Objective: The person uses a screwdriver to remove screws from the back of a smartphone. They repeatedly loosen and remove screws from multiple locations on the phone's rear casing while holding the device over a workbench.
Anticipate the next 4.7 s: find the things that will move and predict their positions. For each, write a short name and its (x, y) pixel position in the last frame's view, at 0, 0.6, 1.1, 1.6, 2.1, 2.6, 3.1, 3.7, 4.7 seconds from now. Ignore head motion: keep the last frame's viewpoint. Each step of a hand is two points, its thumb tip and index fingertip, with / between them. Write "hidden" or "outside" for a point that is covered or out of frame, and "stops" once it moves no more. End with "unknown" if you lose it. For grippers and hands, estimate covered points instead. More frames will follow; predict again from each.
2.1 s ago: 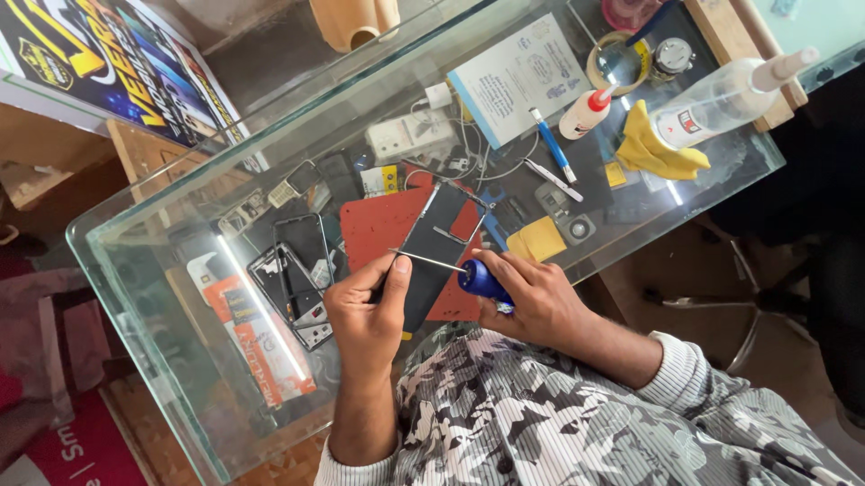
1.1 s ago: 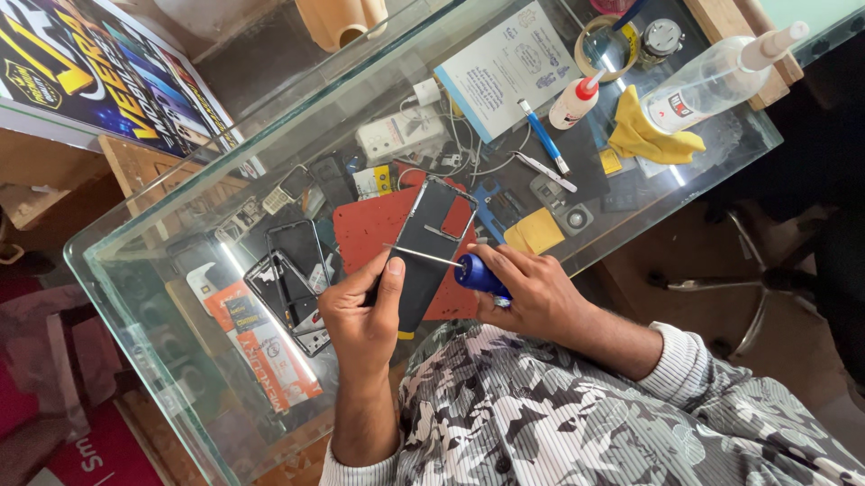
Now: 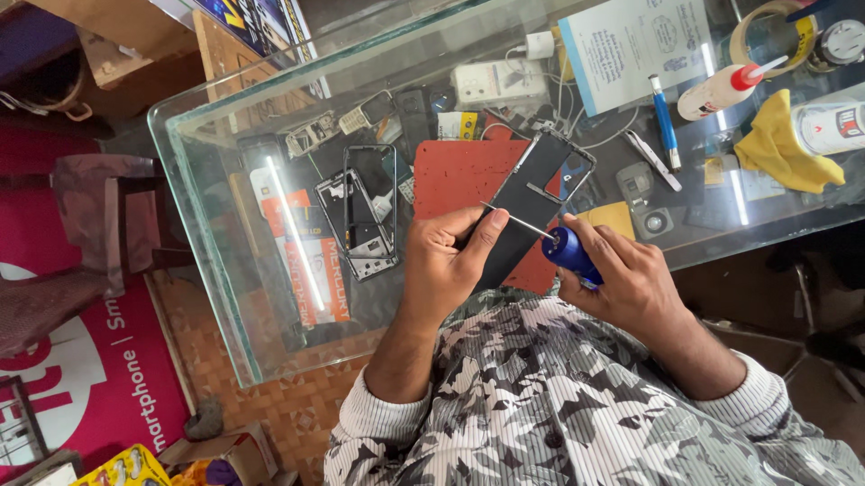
black phone back cover: (528, 209) (531, 210) (529, 207) (502, 200) (500, 200) (499, 200) (498, 199) (504, 197) (511, 244)
blue electric screwdriver: (568, 250) (569, 250) (573, 247) (589, 238) (562, 251) (560, 256) (559, 258) (550, 266) (555, 259)
left hand: (500, 213)/(490, 243) (502, 213)/(495, 240) (498, 216)/(499, 193) (477, 215)/(477, 188) (500, 210)/(491, 169) (508, 208)/(510, 171) (506, 210)/(508, 166) (496, 210)/(495, 174) (499, 206)/(512, 186)
right hand: (567, 270)/(571, 213) (566, 268)/(573, 213) (569, 263)/(578, 205) (578, 255)/(585, 204) (560, 270)/(565, 206) (555, 274)/(566, 208) (555, 275)/(565, 211) (548, 285)/(550, 218) (554, 276)/(562, 213)

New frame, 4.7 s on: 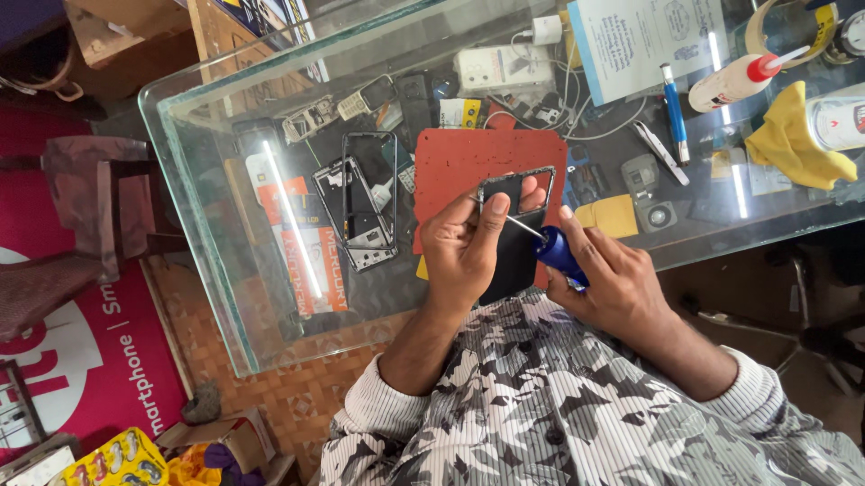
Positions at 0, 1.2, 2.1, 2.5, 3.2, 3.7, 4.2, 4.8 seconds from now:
black phone back cover: (514, 238) (514, 234) (515, 234) (518, 233) (513, 226) (510, 224) (520, 218) (518, 219)
blue electric screwdriver: (557, 252) (554, 250) (552, 251) (554, 250) (554, 247) (567, 240) (567, 273) (565, 277)
left hand: (502, 198)/(516, 178) (500, 198)/(509, 180) (502, 197)/(510, 164) (505, 196)/(507, 163) (493, 189)/(497, 169) (468, 182)/(486, 159) (452, 169)/(511, 143) (448, 172)/(511, 145)
right hand: (556, 270)/(566, 207) (548, 265)/(571, 206) (545, 268)/(565, 207) (546, 264)/(570, 207) (543, 264)/(566, 203) (556, 258)/(574, 194) (561, 294)/(574, 234) (556, 295)/(572, 238)

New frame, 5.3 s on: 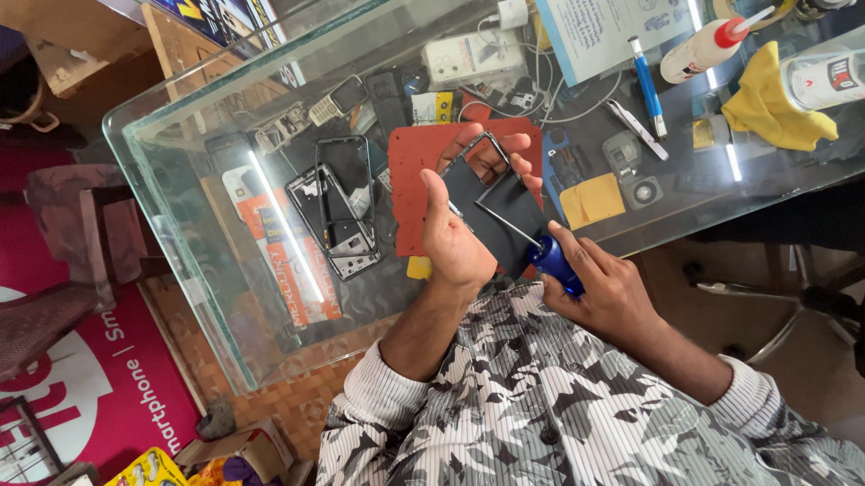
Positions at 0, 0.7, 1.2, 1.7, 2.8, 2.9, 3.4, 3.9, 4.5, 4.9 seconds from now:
black phone back cover: (496, 209) (494, 207) (493, 208) (491, 208) (488, 209) (487, 209) (488, 210) (491, 210) (481, 224) (474, 258)
blue electric screwdriver: (553, 261) (553, 260) (551, 260) (550, 261) (548, 258) (548, 258) (552, 256) (555, 252) (566, 252) (584, 244)
left hand: (418, 172)/(480, 136) (415, 174)/(477, 137) (413, 173)/(476, 136) (413, 175)/(473, 137) (407, 178)/(467, 137) (407, 178)/(467, 140) (407, 180)/(468, 139) (416, 178)/(474, 141) (428, 156)/(479, 139) (443, 170)/(495, 194)
right hand: (548, 278)/(556, 221) (548, 279)/(556, 220) (549, 277)/(555, 218) (547, 278)/(554, 217) (545, 275)/(552, 214) (546, 275)/(552, 214) (547, 271)/(557, 212) (548, 271)/(557, 209) (560, 270)/(563, 208) (586, 259)/(574, 203)

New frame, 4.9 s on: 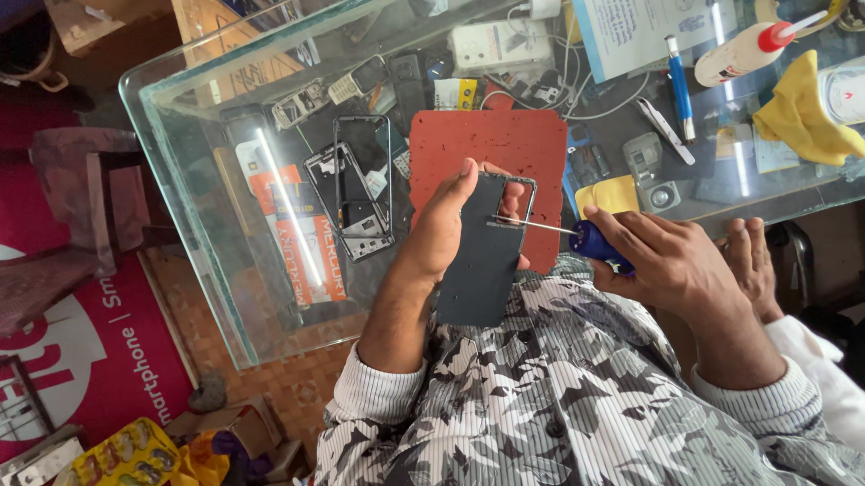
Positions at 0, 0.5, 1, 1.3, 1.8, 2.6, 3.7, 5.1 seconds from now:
black phone back cover: (487, 250) (483, 249) (487, 247) (491, 237) (508, 181) (500, 194) (507, 192) (536, 195)
blue electric screwdriver: (597, 244) (593, 241) (592, 237) (568, 245) (573, 212) (561, 214) (562, 217) (611, 202)
left hand: (463, 158)/(513, 187) (473, 158)/(518, 162) (433, 157)/(527, 156) (408, 148)/(532, 152) (490, 196)/(491, 166) (491, 178)/(489, 174) (491, 173)/(494, 176) (500, 210)/(497, 213)
right hand: (598, 260)/(592, 203) (596, 261)/(590, 204) (594, 258)/(589, 201) (571, 261)/(556, 207) (565, 231)/(567, 179) (556, 231)/(562, 181) (558, 230)/(563, 186) (568, 226)/(590, 187)

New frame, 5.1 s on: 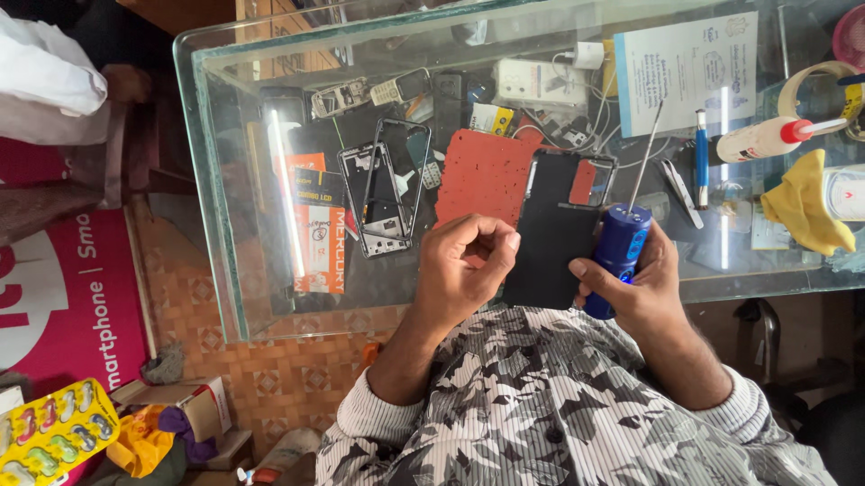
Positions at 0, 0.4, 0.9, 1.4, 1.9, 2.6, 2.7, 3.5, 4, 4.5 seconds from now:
black phone back cover: (557, 229) (502, 220) stops
blue electric screwdriver: (618, 250) (579, 230) (508, 279) (520, 230) (545, 250) (553, 258) (553, 258) (556, 263) (527, 251) (478, 263)
metal tweezers: (683, 194) (683, 194) (683, 194) (672, 179) (575, 234) (585, 242) (587, 241) (602, 238) (648, 215) (670, 209)
left hand: (516, 236)/(512, 240) (498, 221)/(476, 188) (525, 202)/(541, 195) (523, 237)/(538, 240) (545, 261)/(544, 262) (551, 272)/(545, 277) (554, 271)/(540, 283) (555, 275)/(552, 295) (521, 264)/(515, 289) (506, 241)/(511, 263)
right hand: (573, 264)/(601, 232) (556, 245)/(577, 214) (607, 233)/(597, 216) (657, 187)/(674, 181) (579, 241)/(576, 232) (592, 243)/(587, 248) (595, 242)/(590, 247) (606, 240)/(604, 249) (651, 225)/(645, 211) (685, 166)/(684, 174)

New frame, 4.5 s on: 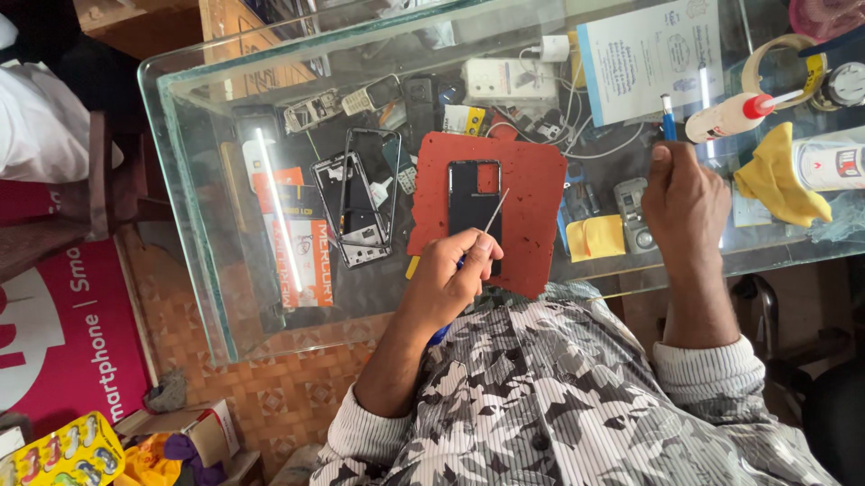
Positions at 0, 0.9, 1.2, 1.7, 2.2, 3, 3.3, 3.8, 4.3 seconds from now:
black phone back cover: (474, 216) (474, 216) (474, 216) (478, 209) (473, 200) (465, 197) (467, 189) (468, 214) (464, 215)
blue electric screwdriver: (462, 263) (524, 239) (567, 227) (542, 233) (535, 237) (526, 237) (531, 244) (536, 244) (530, 261)
metal tweezers: (646, 193) (685, 178) stops
left hand: (488, 239)/(496, 260) (494, 210)/(497, 181) (496, 244)/(429, 213) (497, 244)/(443, 201) (441, 194)/(431, 176) (500, 198)/(444, 177) (502, 198)/(452, 167) (489, 192)/(480, 155) (473, 207)/(479, 189)
right hand: (661, 149)/(661, 157) (514, 261)/(514, 228) (559, 233)/(554, 225) (533, 246)/(539, 220) (527, 245)/(524, 225) (518, 246)/(517, 222) (525, 247)/(521, 232) (531, 260)/(535, 221) (521, 276)/(529, 228)

